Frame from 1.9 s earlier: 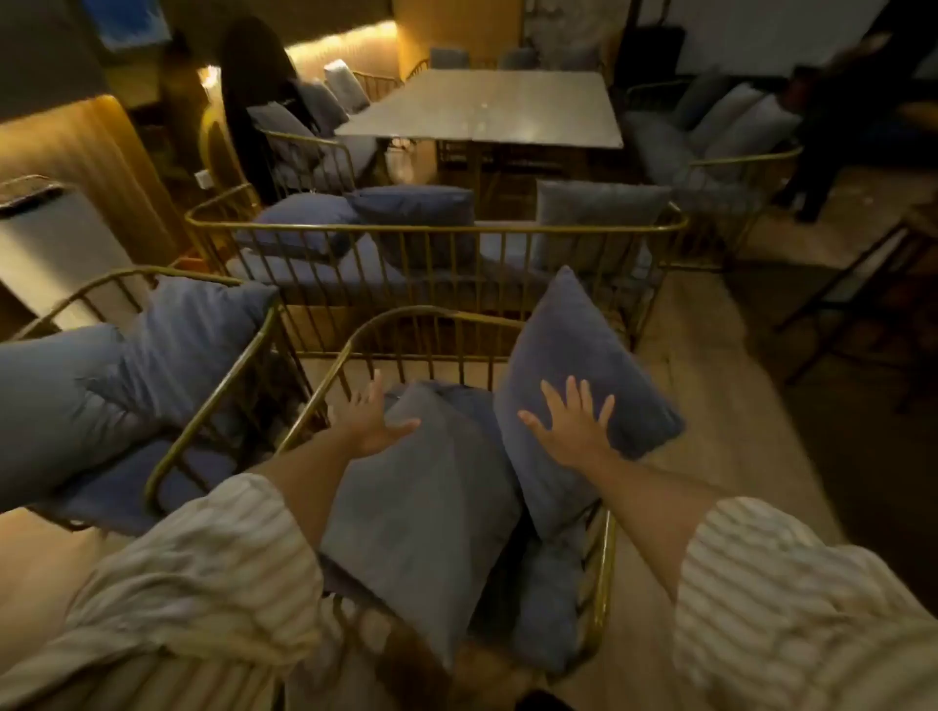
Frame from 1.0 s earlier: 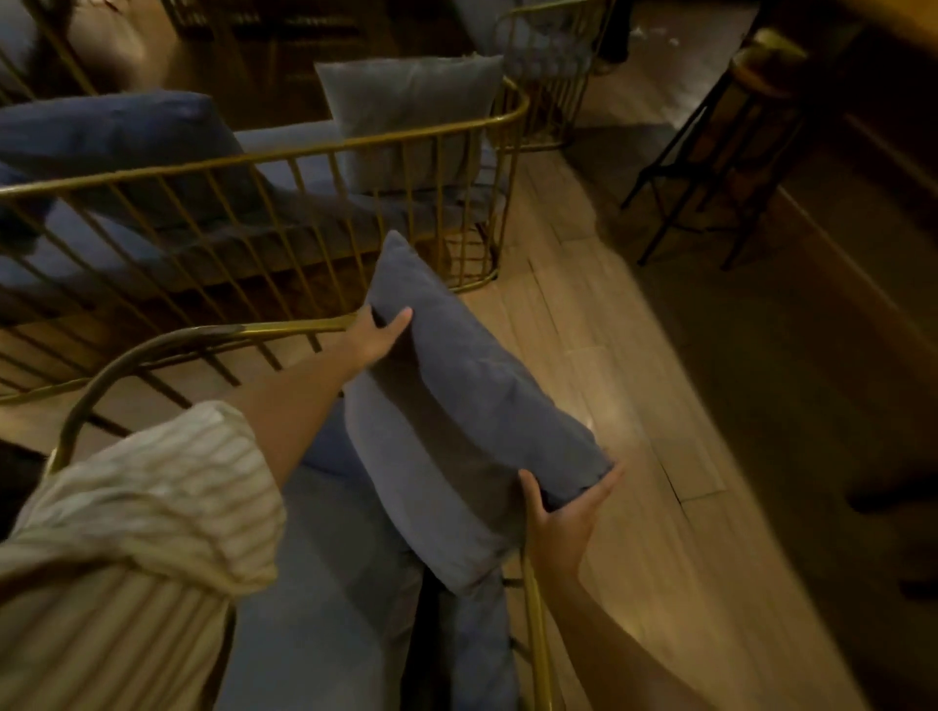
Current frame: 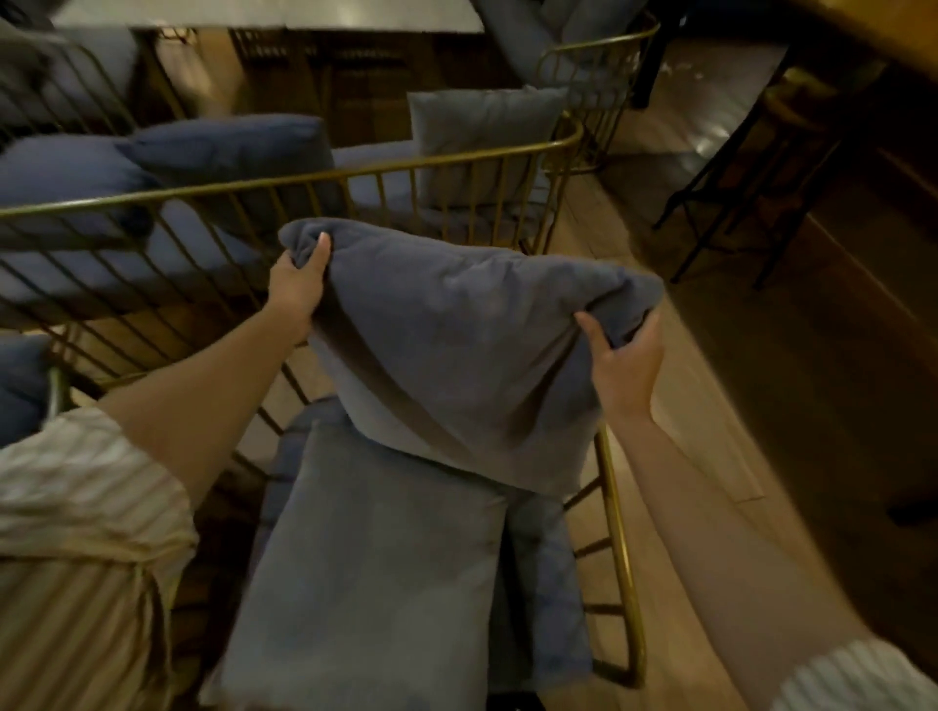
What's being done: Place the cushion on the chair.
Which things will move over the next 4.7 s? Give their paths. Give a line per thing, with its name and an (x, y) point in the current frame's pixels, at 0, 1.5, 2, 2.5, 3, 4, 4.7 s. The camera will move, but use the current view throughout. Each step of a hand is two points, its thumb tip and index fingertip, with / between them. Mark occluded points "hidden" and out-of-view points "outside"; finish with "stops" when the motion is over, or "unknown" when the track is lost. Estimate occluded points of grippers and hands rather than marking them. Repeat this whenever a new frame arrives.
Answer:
blue-purple velvet cushion: (466, 352) outside outside outside outside stops
flat grey cushion: (374, 572) (374, 572) (374, 572) (374, 572) (374, 572) (394, 562) (384, 574)
left hand: (326, 234)/(316, 245) outside outside outside outside (274, 584)/(274, 537) (430, 501)/(427, 442)
right hand: (580, 313)/(621, 303) outside outside outside (10, 530)/(44, 457) (434, 656)/(459, 634) (449, 701)/outside

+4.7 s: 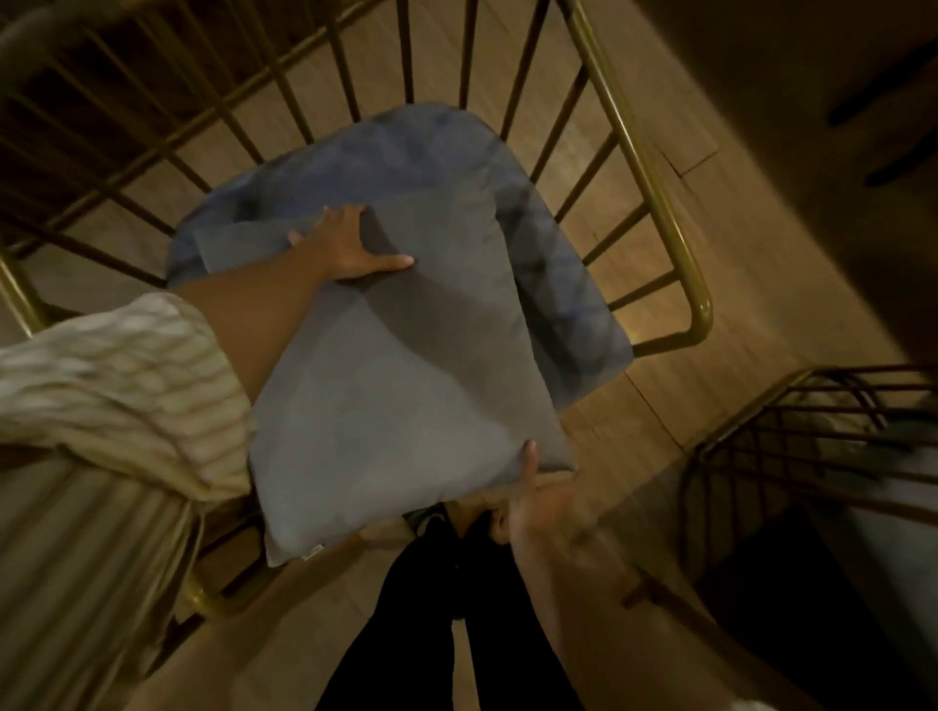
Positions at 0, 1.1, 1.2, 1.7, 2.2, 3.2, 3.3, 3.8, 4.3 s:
flat grey cushion: (393, 374) (419, 333) (425, 340) (418, 352) stops
left hand: (413, 257)/(367, 192) (231, 361)/(248, 386) (241, 390)/(260, 412) (311, 423)/(290, 449) (349, 414)/(292, 452) outside outside outside outside
right hand: (536, 435)/(542, 453) (513, 182)/(535, 205) (504, 184)/(526, 202) (499, 287)/(528, 270) (510, 307)/(539, 287) outside outside outside outside

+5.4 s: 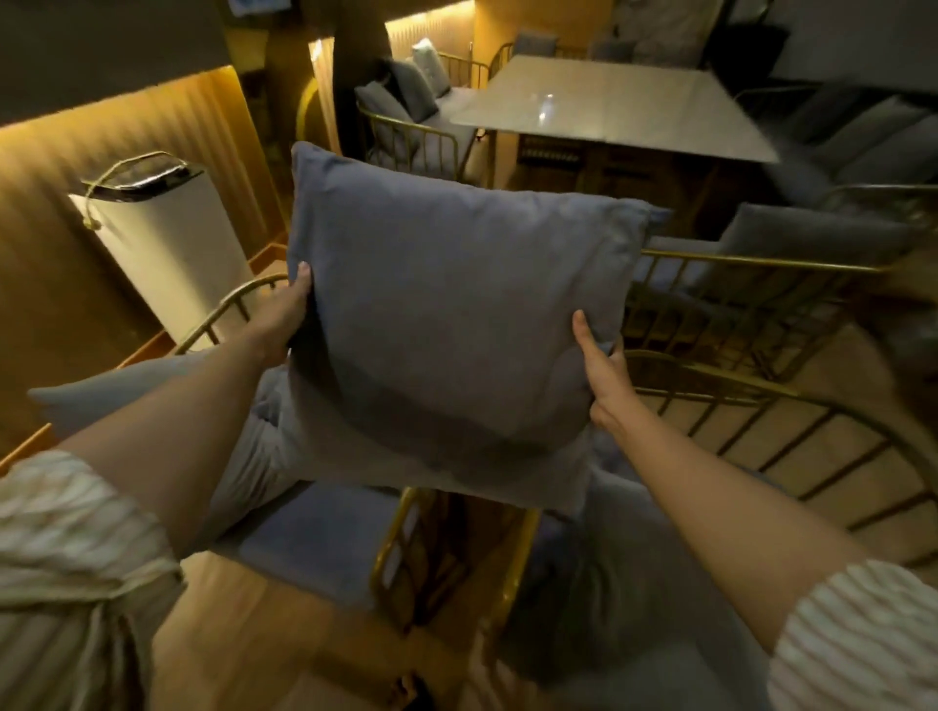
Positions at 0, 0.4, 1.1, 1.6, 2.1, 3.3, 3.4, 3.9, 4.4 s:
blue-purple velvet cushion: (454, 334) (700, 415) (845, 387) (751, 395) (715, 418) (708, 422) stops
left hand: (309, 261)/(323, 279) (595, 297)/(563, 324) (773, 291)/(722, 294) (702, 322)/(665, 326) (667, 364)/(639, 357) (416, 536)/(378, 488) (372, 536)/(342, 488) (174, 498)/(149, 457) (214, 469)/(199, 443)
right hand: (572, 311)/(591, 321) outside/(914, 411) outside (903, 389)/(887, 409) (831, 435)/(858, 454) (598, 524)/(625, 449) (547, 512)/(577, 436) (322, 479)/(374, 425) (340, 425)/(385, 414)

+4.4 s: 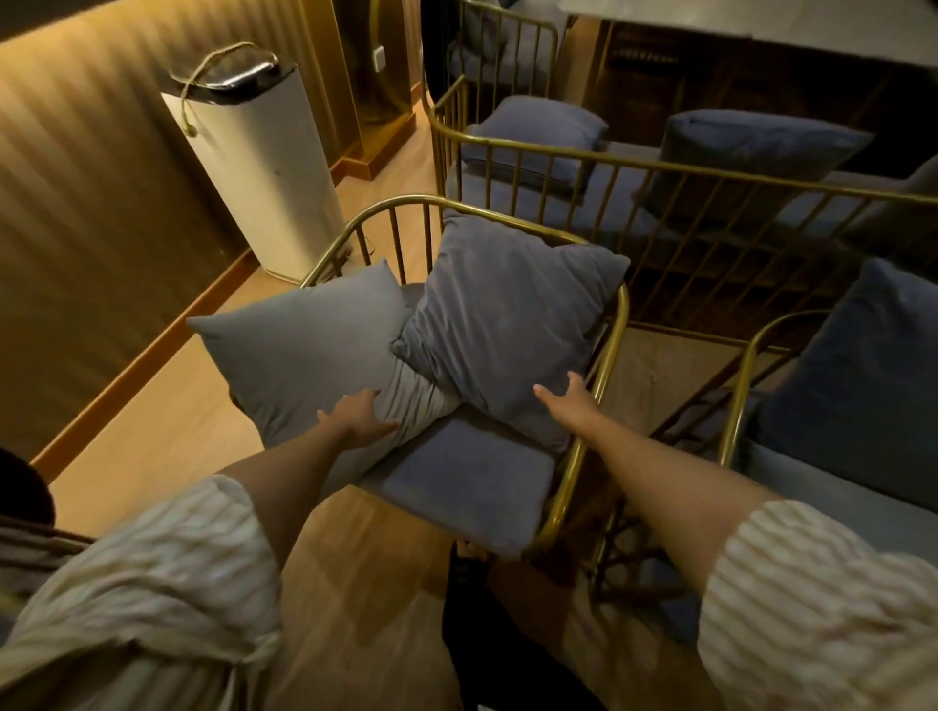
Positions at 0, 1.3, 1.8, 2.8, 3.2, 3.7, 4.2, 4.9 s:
wrinkled blue velvet cushion: (510, 323) (508, 323) (530, 265) (834, 433) (911, 567) (884, 549) (903, 532) (903, 532)
left hand: (402, 421)/(375, 390) (453, 238)/(438, 273) (457, 161)/(444, 203) (796, 239)/(746, 270) (896, 366)/(833, 376) outside/(865, 399) (766, 422)/(736, 360) (364, 329)/(343, 281)
right hand: (533, 384)/(569, 372) (565, 288)/(599, 315) (614, 248)/(643, 274) outside outside outside (888, 529)/outside (472, 353)/(528, 330)

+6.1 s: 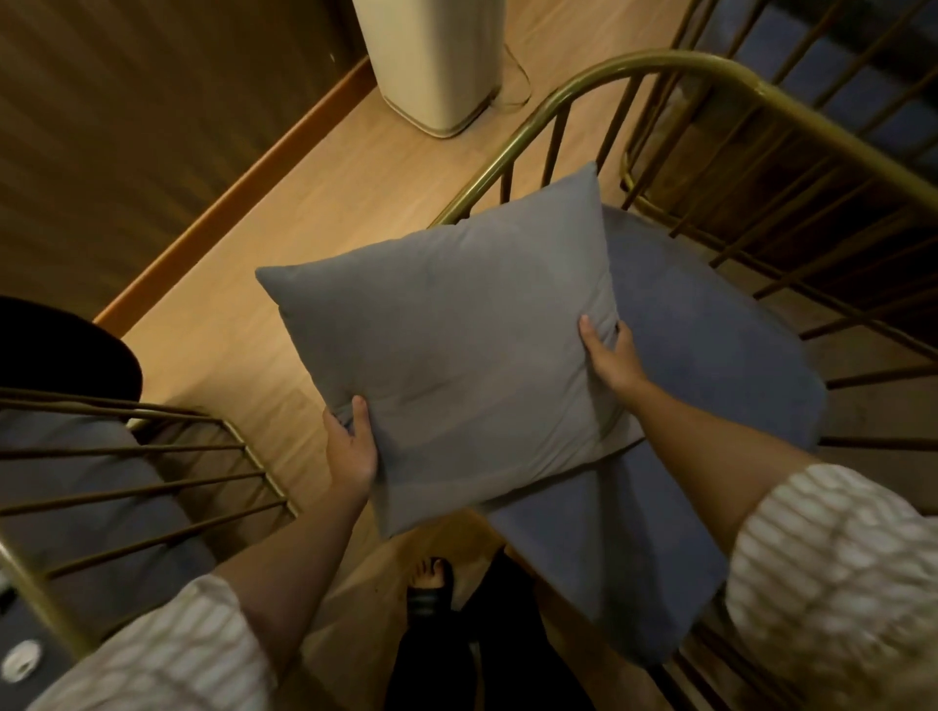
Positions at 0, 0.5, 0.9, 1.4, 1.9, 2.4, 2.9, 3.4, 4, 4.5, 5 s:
grey cushion with white tag: (462, 352) (473, 379) (582, 389) (565, 415) (571, 409) (576, 413) (613, 364) stops
left hand: (357, 399)/(344, 401) (341, 402)/(345, 412) (501, 372)/(463, 346) (533, 387)/(486, 345) (537, 372)/(503, 331) (510, 409)/(484, 365) (602, 568)/(596, 477) outside outside outside unknown
right hand: (579, 314)/(614, 313) (626, 356)/(632, 363) (761, 483)/(766, 499) (689, 505)/(703, 515) (693, 518)/(706, 523) (674, 537)/(697, 562) outside/(821, 710) outside outside outside unknown

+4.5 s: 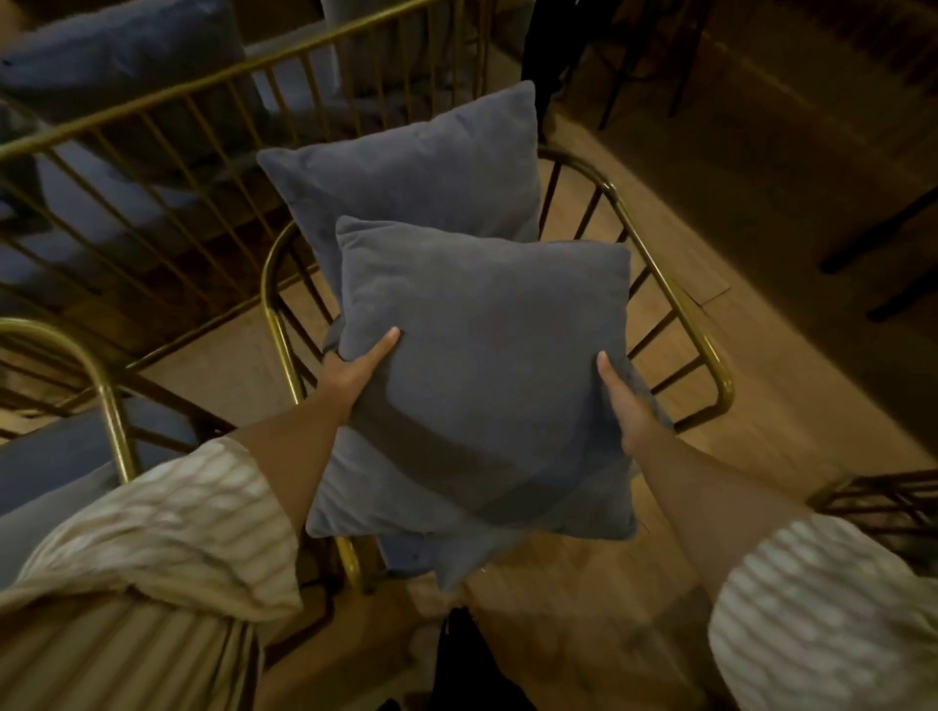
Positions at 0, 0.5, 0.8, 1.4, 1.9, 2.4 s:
wrinkled blue velvet cushion: (484, 381) (409, 382) (207, 346) outside outside outside
left hand: (394, 324)/(350, 347) (221, 290)/(239, 327) outside outside outside outside
right hand: (593, 349)/(609, 376) (570, 292)/(547, 315) (330, 238)/(367, 276) outside outside outside

